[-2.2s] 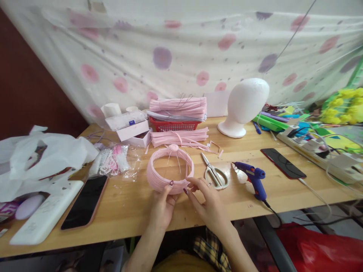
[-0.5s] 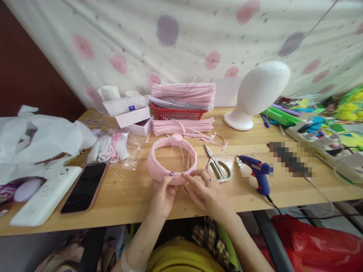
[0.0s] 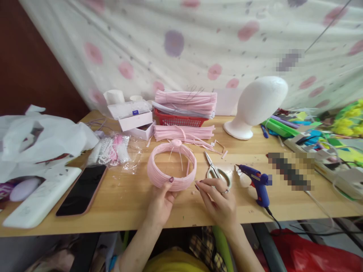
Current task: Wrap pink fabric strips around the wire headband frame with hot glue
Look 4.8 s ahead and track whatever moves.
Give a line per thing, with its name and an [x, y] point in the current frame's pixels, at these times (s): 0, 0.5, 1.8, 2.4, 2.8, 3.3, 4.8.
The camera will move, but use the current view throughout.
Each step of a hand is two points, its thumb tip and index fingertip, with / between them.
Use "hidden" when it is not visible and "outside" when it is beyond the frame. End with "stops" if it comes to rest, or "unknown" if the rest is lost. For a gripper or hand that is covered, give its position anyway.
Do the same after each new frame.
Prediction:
pink wrapped wire headband frame: [172, 166] [175, 167] [183, 180] [183, 184] [182, 184] [180, 185] [176, 187]
left hand: [174, 178]/[170, 173] [183, 174]/[177, 159] [173, 192]/[172, 177] [184, 203]/[186, 184] [181, 201]/[182, 186] [181, 204]/[178, 190] [181, 209]/[177, 195]
right hand: [203, 187]/[196, 185] [189, 184]/[196, 165] [202, 190]/[208, 173] [201, 196]/[202, 178] [200, 198]/[200, 182] [197, 201]/[193, 186] [195, 205]/[187, 195]

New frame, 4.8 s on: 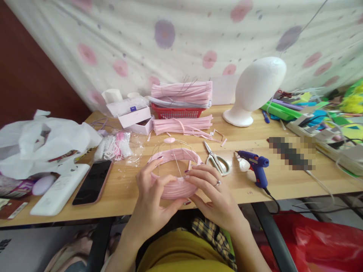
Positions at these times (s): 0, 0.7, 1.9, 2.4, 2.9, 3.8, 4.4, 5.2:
pink wrapped wire headband frame: [174, 173] [174, 173] [180, 163] [187, 163] [188, 164] [187, 164] [187, 164] [185, 166]
right hand: [193, 188]/[184, 179] [192, 188]/[183, 180] [200, 177]/[199, 166] [205, 176]/[202, 166] [205, 177]/[202, 167] [204, 177]/[200, 167] [204, 178]/[199, 169] [200, 181]/[193, 172]

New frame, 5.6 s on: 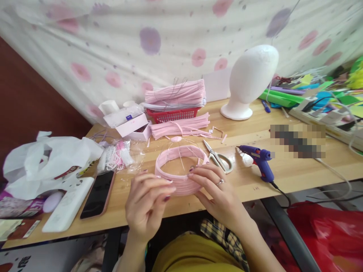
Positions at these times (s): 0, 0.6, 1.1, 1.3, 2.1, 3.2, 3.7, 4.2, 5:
pink wrapped wire headband frame: [181, 170] [180, 169] [179, 169] [178, 170] [178, 169] [178, 169] [177, 166] [174, 166] [170, 168]
left hand: [162, 191]/[171, 197] [167, 183]/[170, 183] [167, 184]/[170, 187] [166, 185]/[170, 188] [167, 186]/[170, 188] [164, 191]/[166, 188] [160, 184]/[163, 177] [166, 179]/[169, 182] [168, 182]/[173, 183]
right hand: [197, 183]/[189, 177] [192, 187]/[182, 184] [193, 188]/[182, 185] [193, 188]/[180, 186] [194, 188]/[181, 185] [195, 185]/[185, 179] [192, 181]/[188, 168] [186, 184]/[178, 177] [185, 186]/[177, 179]

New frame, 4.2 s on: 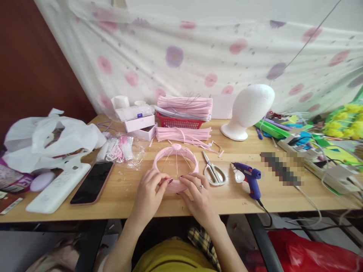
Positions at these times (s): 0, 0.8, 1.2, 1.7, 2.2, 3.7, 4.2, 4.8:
pink wrapped wire headband frame: [176, 168] [173, 169] [179, 171] [184, 174] [184, 175] [187, 175] [186, 174] [178, 164]
left hand: [166, 179]/[169, 182] [169, 181]/[173, 183] [167, 191]/[164, 186] [184, 202]/[176, 191] [181, 177]/[185, 173] [182, 194]/[190, 182] [189, 197]/[192, 201] [172, 181]/[176, 176]
right hand: [184, 187]/[179, 179] [183, 189]/[178, 180] [193, 189]/[195, 173] [196, 192]/[205, 173] [194, 193]/[201, 175] [195, 194]/[199, 177] [197, 193]/[199, 177] [190, 183]/[187, 172]

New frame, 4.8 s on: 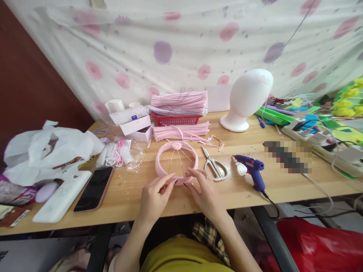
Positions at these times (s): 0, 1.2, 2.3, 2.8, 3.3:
left hand: [171, 181]/[175, 176] [180, 181]/[181, 181] [181, 172]/[178, 178] [117, 166]/[121, 181] unknown
right hand: [190, 181]/[186, 170] [188, 181]/[185, 177] [188, 185]/[182, 180] [186, 187]/[180, 180] [194, 181]/[189, 185]

